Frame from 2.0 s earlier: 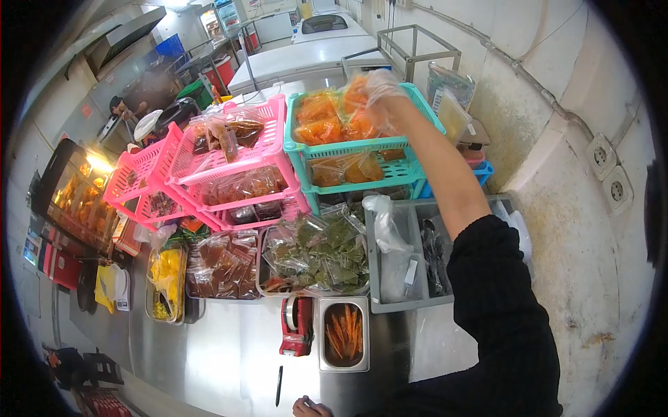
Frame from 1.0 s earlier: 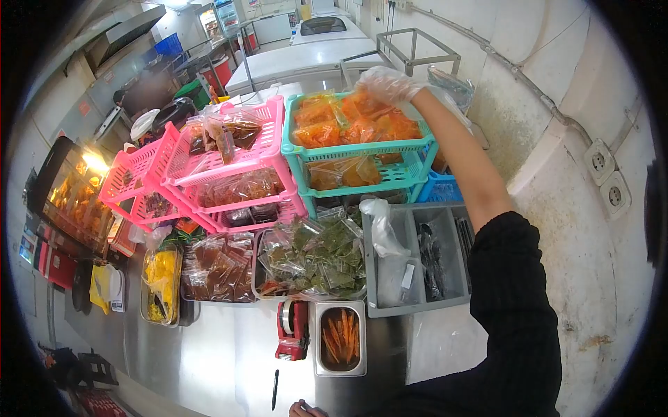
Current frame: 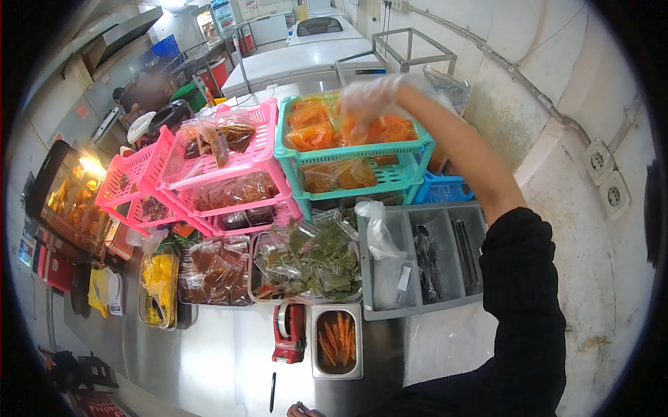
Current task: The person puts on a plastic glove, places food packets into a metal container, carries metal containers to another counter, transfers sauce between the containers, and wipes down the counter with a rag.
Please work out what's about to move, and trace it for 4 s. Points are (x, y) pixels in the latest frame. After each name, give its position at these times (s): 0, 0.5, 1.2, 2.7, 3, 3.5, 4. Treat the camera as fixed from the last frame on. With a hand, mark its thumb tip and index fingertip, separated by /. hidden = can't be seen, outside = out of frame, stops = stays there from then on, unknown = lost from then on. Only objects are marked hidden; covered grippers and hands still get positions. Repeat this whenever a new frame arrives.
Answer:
orange sauce packet: (353, 121) (355, 103) (349, 99) stops
orange sauce packet: hidden hidden (353, 135) (347, 135) (345, 133) (350, 110) (350, 113)
right hand: (359, 132)/(350, 124) (355, 117)/(354, 106) (403, 129)/(390, 123) (333, 116)/(334, 106) (344, 147)/(347, 132) (353, 115)/(359, 106) (403, 110)/(400, 98)

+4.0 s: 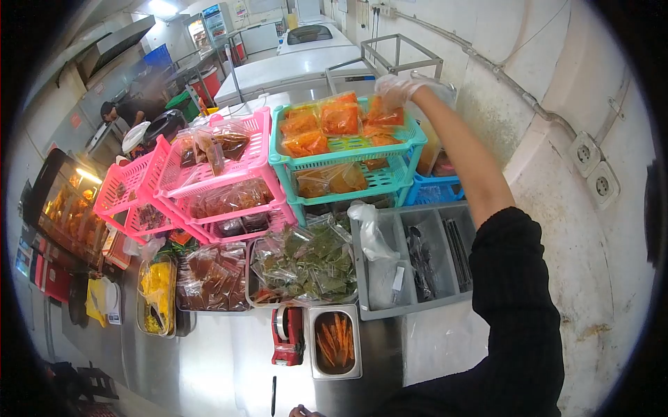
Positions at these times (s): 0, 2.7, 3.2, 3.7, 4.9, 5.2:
orange sauce packet: (384, 112) (380, 116) (382, 130) (382, 111) hidden hidden
orange sauce packet: hidden hidden hidden (378, 141) (380, 134) (379, 99)
right hand: (391, 115)/(388, 103) (375, 122)/(378, 111) (390, 126)/(382, 115) (392, 118)/(386, 107) (377, 130)/(383, 123) (377, 88)/(375, 83)

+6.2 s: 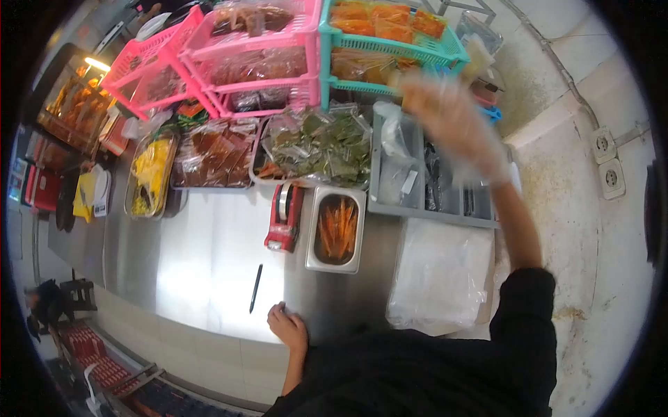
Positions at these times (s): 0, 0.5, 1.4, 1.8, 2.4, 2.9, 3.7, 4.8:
bunch of orange sauce packets: (336, 227) (339, 216) (344, 220) (349, 221) (432, 36) (427, 29) (431, 29) (426, 32)
right hand: (413, 101)/(404, 82) (322, 247)/(329, 242) (359, 220)/(352, 216) (366, 221)/(362, 216) (457, 38)/(451, 34) (432, 8)/(430, 7) (449, 27)/(447, 26) (448, 4)/outside

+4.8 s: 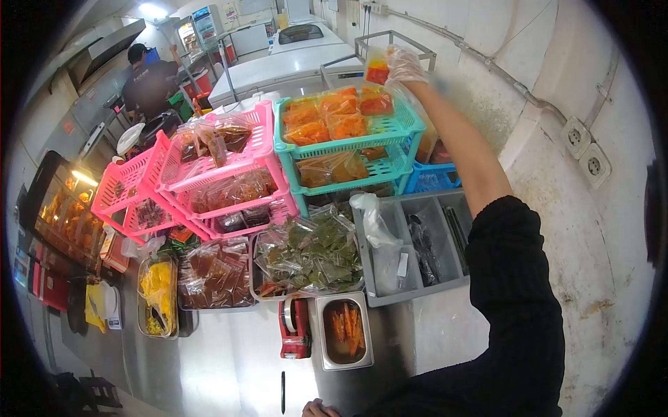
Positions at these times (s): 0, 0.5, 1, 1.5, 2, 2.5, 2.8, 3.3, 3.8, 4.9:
bunch of orange sauce packets: (348, 326) (348, 326) (348, 326) (348, 326) (348, 338) (343, 341) (342, 347) (348, 339) (340, 325) (376, 110)
left hand: (326, 407)/(316, 401) (325, 407)/(317, 400) (323, 408)/(317, 402) (324, 410)/(319, 402) (323, 412)/(318, 404) (323, 411)/(318, 404) (332, 374)/(319, 367) (334, 352)/(331, 349) (342, 353)/(335, 351) (336, 349)/(331, 347)
right hand: (388, 72)/(388, 63) (367, 95)/(364, 92) (375, 90)/(374, 88) (354, 194)/(350, 185) (341, 330)/(337, 326) (347, 328)/(342, 322) (349, 336)/(350, 331) (355, 333)/(354, 327) (350, 321)/(347, 314) (381, 102)/(379, 98)

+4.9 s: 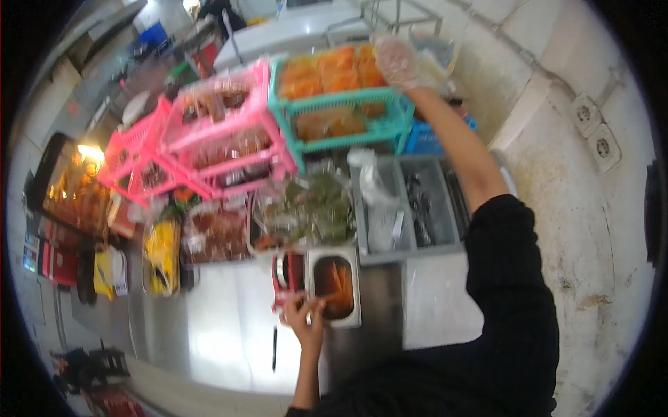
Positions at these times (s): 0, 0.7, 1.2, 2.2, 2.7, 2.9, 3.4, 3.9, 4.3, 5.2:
bunch of orange sauce packets: (337, 286) (325, 306) (329, 309) (331, 306) (365, 102) (376, 71) stops
left hand: (323, 306)/(318, 302) (311, 323)/(307, 322) (315, 309)/(314, 306) (314, 347)/(302, 337) (317, 375)/(307, 365) (315, 374)/(305, 365) (314, 372)/(304, 363) (314, 373)/(306, 364) (312, 373)/(305, 365) (323, 314)/(310, 306)
right hand: (378, 60)/(377, 56) (331, 271)/(331, 269) (333, 300)/(325, 296) (342, 298)/(334, 296) (381, 102)/(380, 98) (381, 55)/(384, 51) (337, 143)/(328, 137) (345, 295)/(338, 283) (328, 281)/(329, 275) (329, 284)/(329, 279)

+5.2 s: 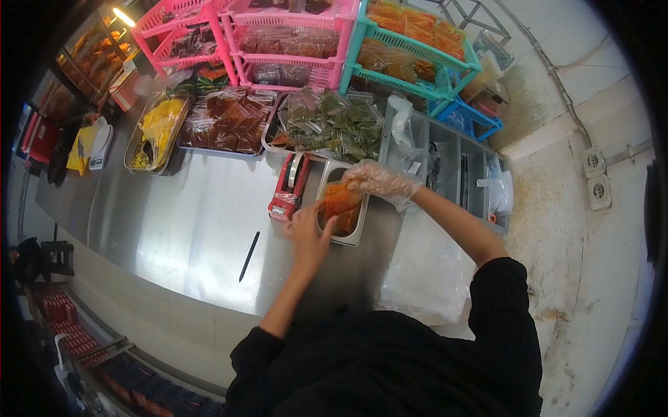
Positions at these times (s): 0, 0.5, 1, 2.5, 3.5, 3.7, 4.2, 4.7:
bunch of orange sauce packets: (340, 198) (352, 187) (346, 212) (447, 44) (455, 45) stops
left hand: (331, 220)/(322, 208) (340, 224)/(340, 217) (335, 217)/(334, 211) (290, 297)/(274, 284) (286, 298)/(272, 287) (284, 298)/(273, 287) stops
right hand: (351, 190)/(349, 187) (360, 185)/(361, 179) (344, 205)/(341, 200) (455, 41)/(453, 41) (343, 213)/(344, 210) (344, 204)/(347, 203) (347, 225)/(350, 223) (353, 203)/(353, 197)

